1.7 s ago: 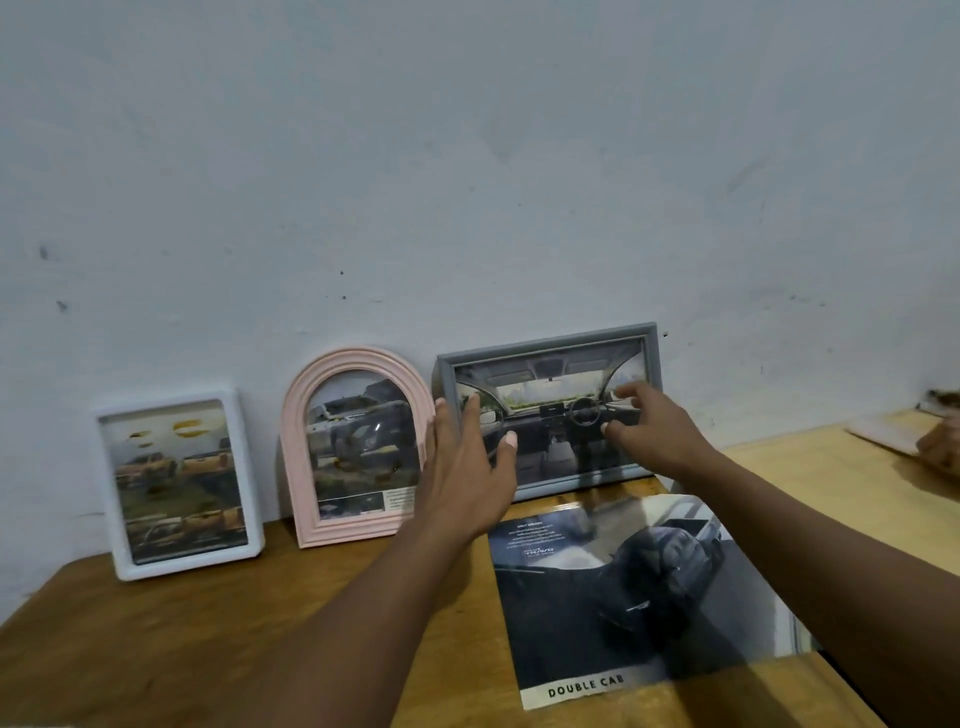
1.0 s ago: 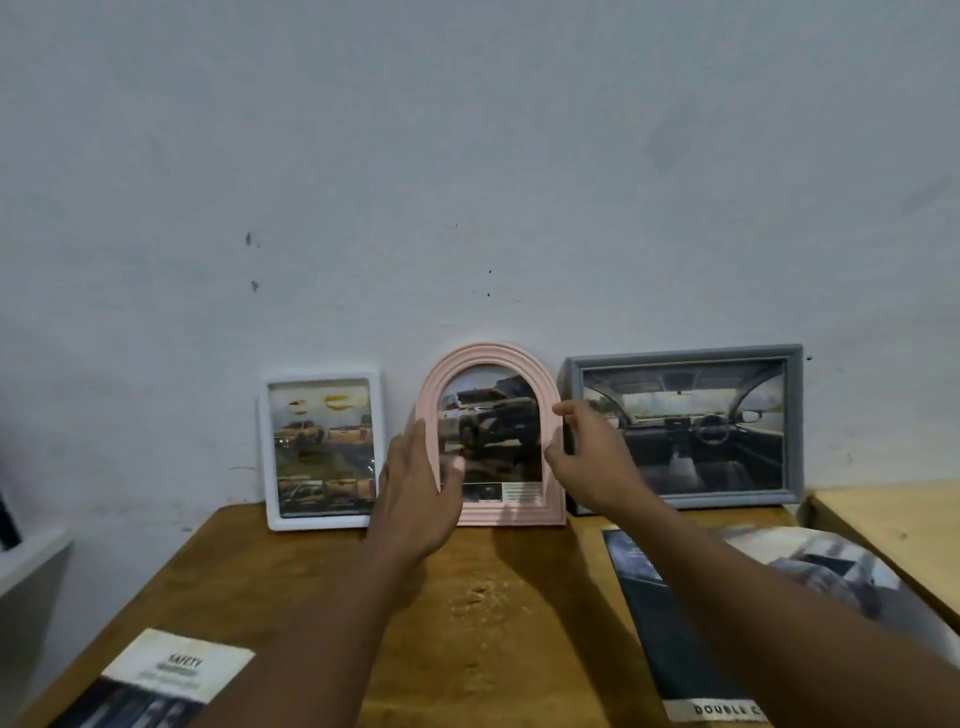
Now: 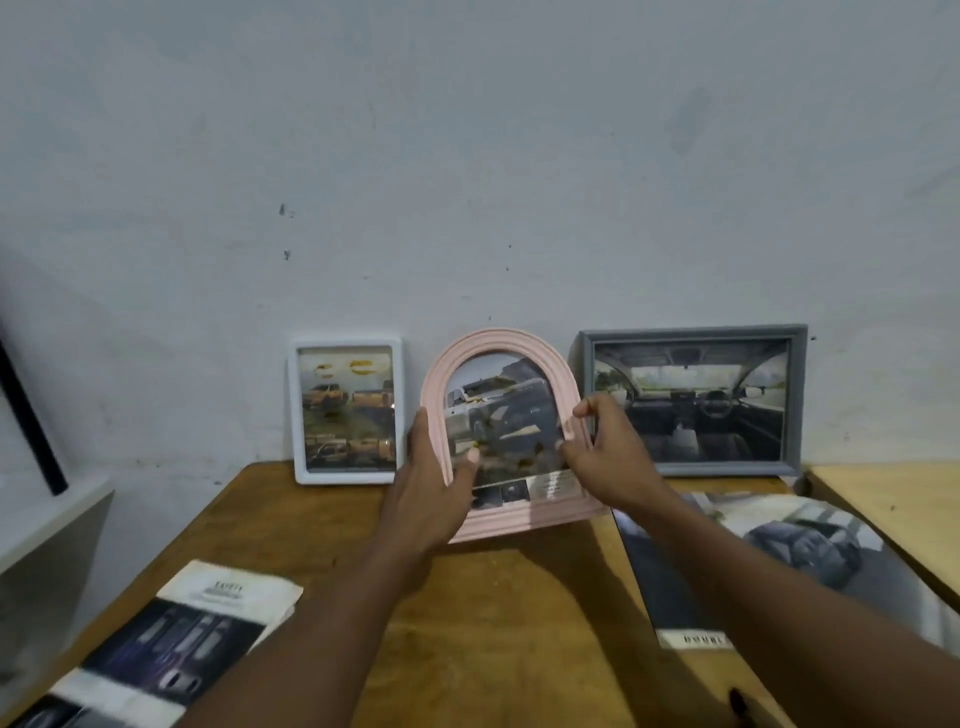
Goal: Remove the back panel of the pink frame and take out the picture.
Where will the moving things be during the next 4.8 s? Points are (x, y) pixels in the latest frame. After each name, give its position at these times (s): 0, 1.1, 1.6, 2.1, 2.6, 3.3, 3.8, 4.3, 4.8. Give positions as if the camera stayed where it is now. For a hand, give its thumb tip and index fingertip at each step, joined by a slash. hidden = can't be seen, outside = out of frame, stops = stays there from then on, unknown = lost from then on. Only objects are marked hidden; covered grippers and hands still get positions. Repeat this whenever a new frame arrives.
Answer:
pink arched picture frame: (507, 435) (515, 656) (500, 669) (508, 633) (506, 631) (507, 632) (507, 635) (433, 589) (433, 589)
brown arched back panel: hidden (515, 687) (498, 683) (501, 634) (499, 636) (499, 634) (491, 630) (490, 603) (468, 539)
left hand: (474, 452)/(426, 406) (447, 440)/(442, 440) (463, 548)/(442, 519) (452, 529)/(425, 502) (447, 526)/(424, 502) (442, 528)/(423, 498) (443, 523)/(422, 497) (454, 531)/(411, 484) (423, 470)/(392, 435)
right hand: (561, 444)/(572, 420) (522, 506)/(529, 488) (525, 572)/(541, 543) (506, 538)/(513, 505) (497, 546)/(517, 507) (475, 539)/(481, 496) (449, 512)/(471, 496) (445, 459)/(471, 435) (536, 485)/(532, 447)

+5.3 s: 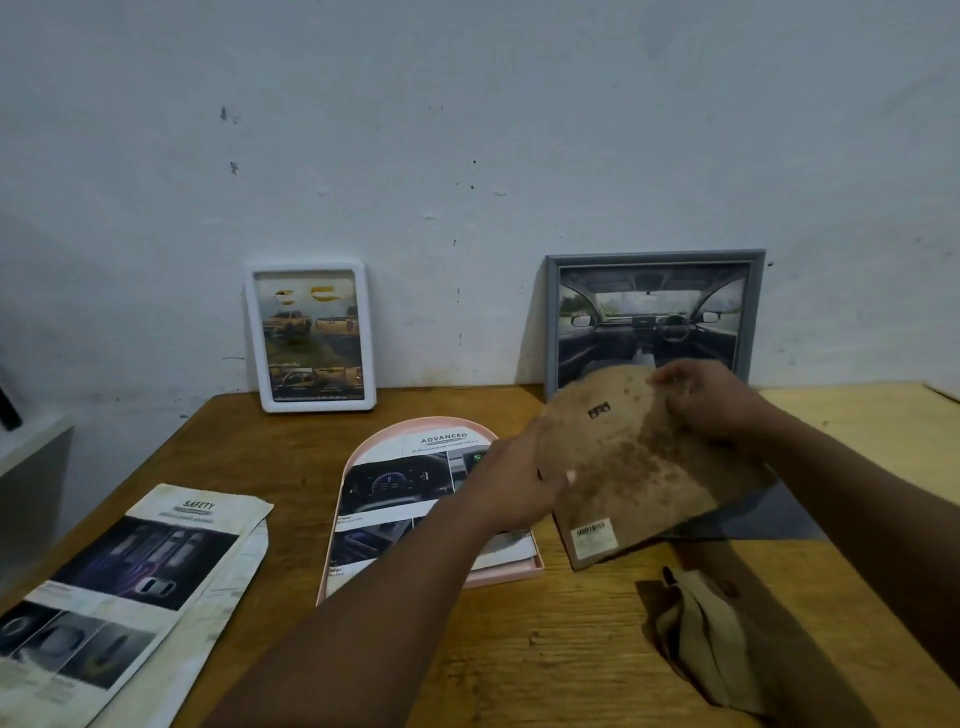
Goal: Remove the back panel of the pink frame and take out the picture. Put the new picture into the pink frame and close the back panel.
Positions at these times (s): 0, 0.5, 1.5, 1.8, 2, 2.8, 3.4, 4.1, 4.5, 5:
brown arched back panel: (645, 462) (592, 490) (582, 499) stops
arched truck picture with ADVANCED print on reverse: (420, 495) (420, 495) (383, 480) (534, 437) (690, 439) (749, 480) (759, 479) stops
dark pickup picture with stained white back: (202, 630) (202, 630) (202, 630) (202, 630) (202, 630) (202, 630) (202, 630) (202, 630) (185, 672) (375, 472)
SAFETY brochure page: (120, 593) (120, 593) (120, 593) (120, 593) (120, 593) (120, 593) (120, 593) (75, 598) (80, 586) (217, 543)
left hand: (577, 471)/(561, 414) (535, 469)/(518, 432) (378, 461)/(353, 412) (485, 433)/(471, 388) (631, 443)/(624, 414) (678, 466)/(672, 434) (159, 555)/(159, 506) (124, 613)/(77, 568) (115, 610)/(79, 565) (268, 537)/(247, 501)
right hand: (668, 393)/(651, 378) (603, 453)/(618, 425) (418, 436)/(418, 374) (548, 384)/(560, 331) (689, 393)/(683, 353) (697, 450)/(695, 407) (217, 549)/(221, 494) (121, 618)/(188, 508) (126, 609)/(156, 525) (381, 420)/(378, 371)

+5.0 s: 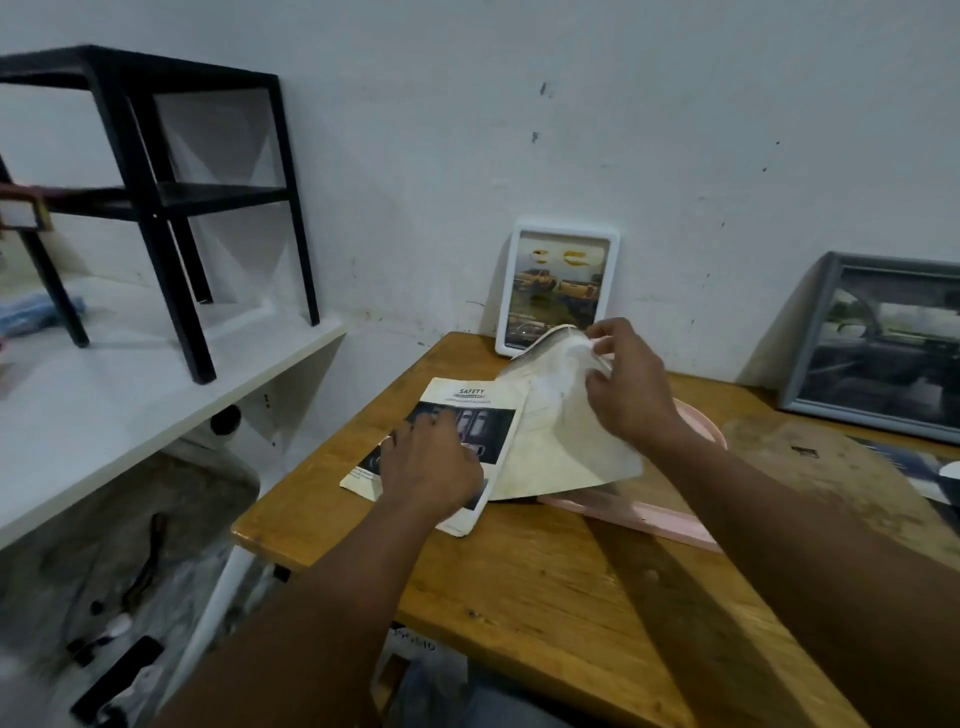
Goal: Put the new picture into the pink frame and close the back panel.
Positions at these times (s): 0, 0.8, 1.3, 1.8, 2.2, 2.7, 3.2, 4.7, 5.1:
pink arched picture frame: (660, 488) (660, 488) (705, 450) (730, 444) (676, 436) (671, 433) (728, 507) (711, 442) (712, 438)
brown arched back panel: (833, 480) (833, 480) (790, 492) (771, 498) (743, 490) (759, 467) (757, 441) (657, 469) (653, 467)
dark pickup picture with stained white back: (562, 420) (582, 462) (614, 455) (617, 456) (578, 454) (579, 448) (597, 448) hidden hidden
SAFETY brochure page: (442, 443) (412, 465) stops
left hand: (473, 451)/(454, 419) (557, 448)/(548, 422) (584, 444)/(570, 415) (590, 442)/(575, 412) (547, 437)/(534, 410) (551, 436)/(537, 410) (591, 441)/(589, 421) (626, 446)/(598, 404) (628, 450)/(601, 404)
right hand: (591, 371)/(594, 328) (624, 454)/(623, 427) (778, 480)/(872, 453) (754, 457)/(810, 416) (743, 471)/(815, 434) (748, 435)/(799, 404) (780, 413)/(808, 406) (665, 433)/(679, 423) (655, 436)/(659, 427)

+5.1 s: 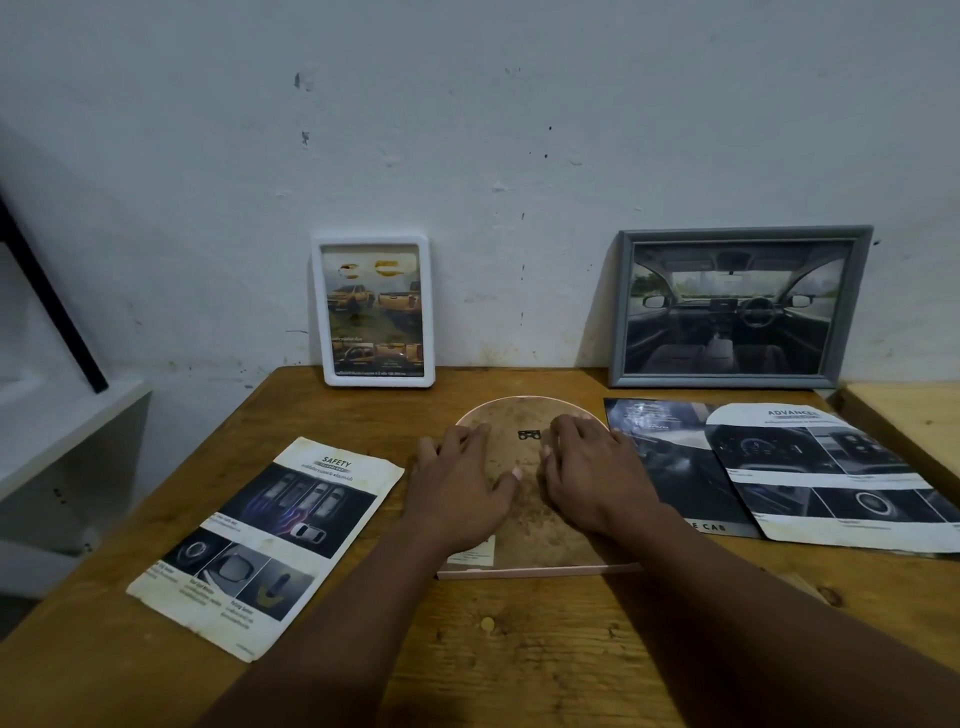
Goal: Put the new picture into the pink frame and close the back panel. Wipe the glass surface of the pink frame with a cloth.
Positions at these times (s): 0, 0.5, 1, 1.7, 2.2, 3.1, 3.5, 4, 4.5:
pink arched picture frame: (537, 492) (538, 490) (617, 457) (544, 462) (564, 482) (546, 501) (543, 485) stops
brown arched back panel: (534, 488) (535, 487) (617, 453) hidden hidden hidden hidden hidden hidden
dark pickup picture with stained white back: hidden hidden hidden (541, 449) (564, 475) (528, 488) (543, 478) (532, 504) (535, 484)
tan cloth: (802, 588) (802, 588) (802, 588) hidden hidden (866, 636) (593, 431) (503, 436) (561, 455)
left hand: (517, 466)/(488, 418) (514, 461)/(482, 417) (585, 426)/(556, 390) (499, 395)/(471, 374) (546, 487)/(520, 431) (639, 509)/(620, 444) (483, 440)/(462, 390) (490, 456)/(479, 394) (492, 447)/(473, 396)
right hand: (541, 446)/(549, 432) (563, 439)/(588, 417) (685, 348)/(675, 359) (584, 435)/(599, 411) (607, 465)/(614, 436) (738, 562)/(731, 504) (570, 416)/(571, 396) (516, 452)/(497, 437) (574, 466)/(566, 455)

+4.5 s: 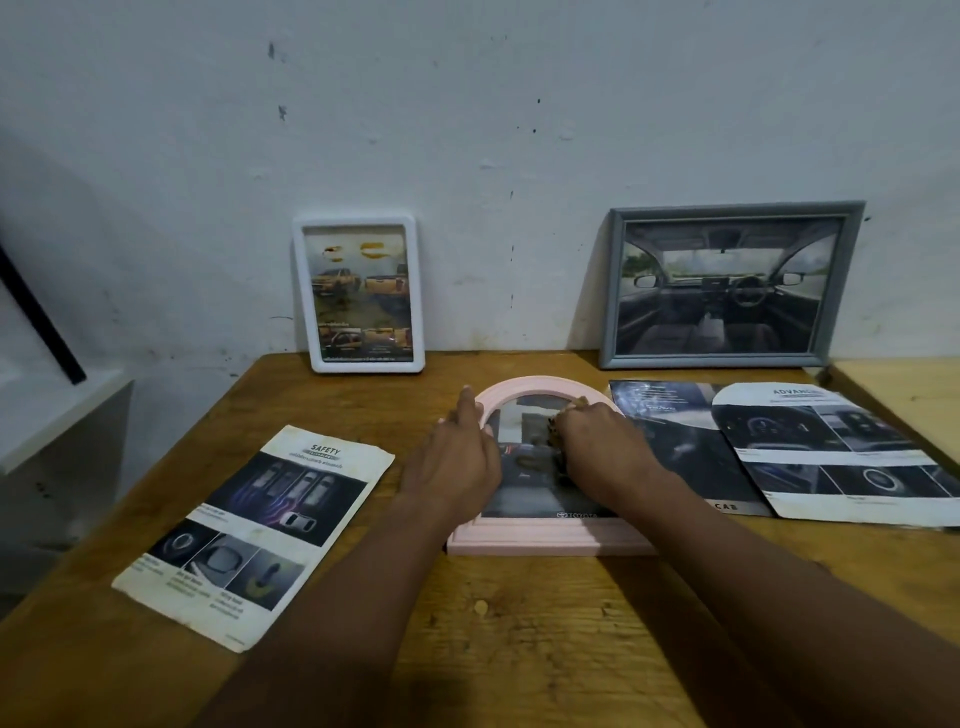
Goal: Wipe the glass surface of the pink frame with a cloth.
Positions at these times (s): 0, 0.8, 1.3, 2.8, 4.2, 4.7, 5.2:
pink arched picture frame: (543, 465) (552, 464) (552, 464) (563, 470) (550, 472) stops
dark pickup picture with stained white back: (535, 462) (537, 459) (544, 443) (560, 464) (541, 467) stops
tan cloth: (564, 431) (569, 449) (513, 475) (634, 396) (484, 544) (485, 471) (517, 423)
left hand: (492, 426)/(471, 375) (486, 429)/(469, 377) (484, 417)/(468, 377) (532, 438)/(507, 402) (499, 457)/(483, 408) (496, 459)/(471, 419) (524, 372)/(509, 349)
right hand: (574, 443)/(565, 433) (578, 466)/(553, 449) (511, 483)/(488, 481) (650, 382)/(629, 374) (561, 454)/(559, 427) (566, 468)/(586, 426) (570, 449)/(575, 415)

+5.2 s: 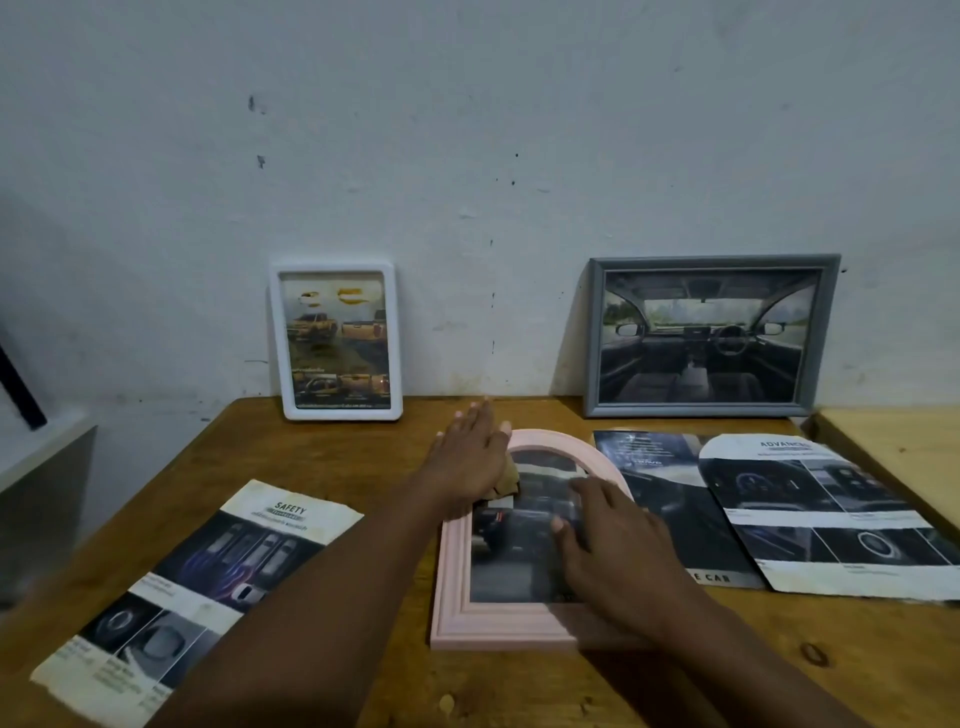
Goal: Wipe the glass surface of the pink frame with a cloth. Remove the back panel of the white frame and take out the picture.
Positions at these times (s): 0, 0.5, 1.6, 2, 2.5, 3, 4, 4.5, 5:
pink arched picture frame: (533, 536) (553, 540) (545, 527) (543, 522) (507, 330) (499, 332) (494, 325) stops
dark pickup picture with stained white back: (525, 528) (550, 535) (542, 517) (542, 510) (507, 331) (499, 336) (495, 327) stops
tan cloth: (499, 477) (511, 447) (745, 684) (745, 684) (745, 684) hidden hidden hidden hidden
left hand: (505, 427)/(491, 400) (476, 467)/(459, 422) (491, 507)/(462, 474) (504, 507)/(472, 467) (495, 396)/(444, 318) (502, 399)/(451, 334) (468, 392)/(438, 341) (323, 364)/(285, 320) (320, 362)/(272, 338)
right hand: (551, 515)/(558, 476) (520, 448)/(510, 432) (625, 524)/(630, 489) (588, 515)/(607, 481) (555, 413)/(580, 350) (533, 412)/(546, 345) (503, 401)/(516, 343) (374, 360)/(393, 300) (366, 379)/(386, 336)

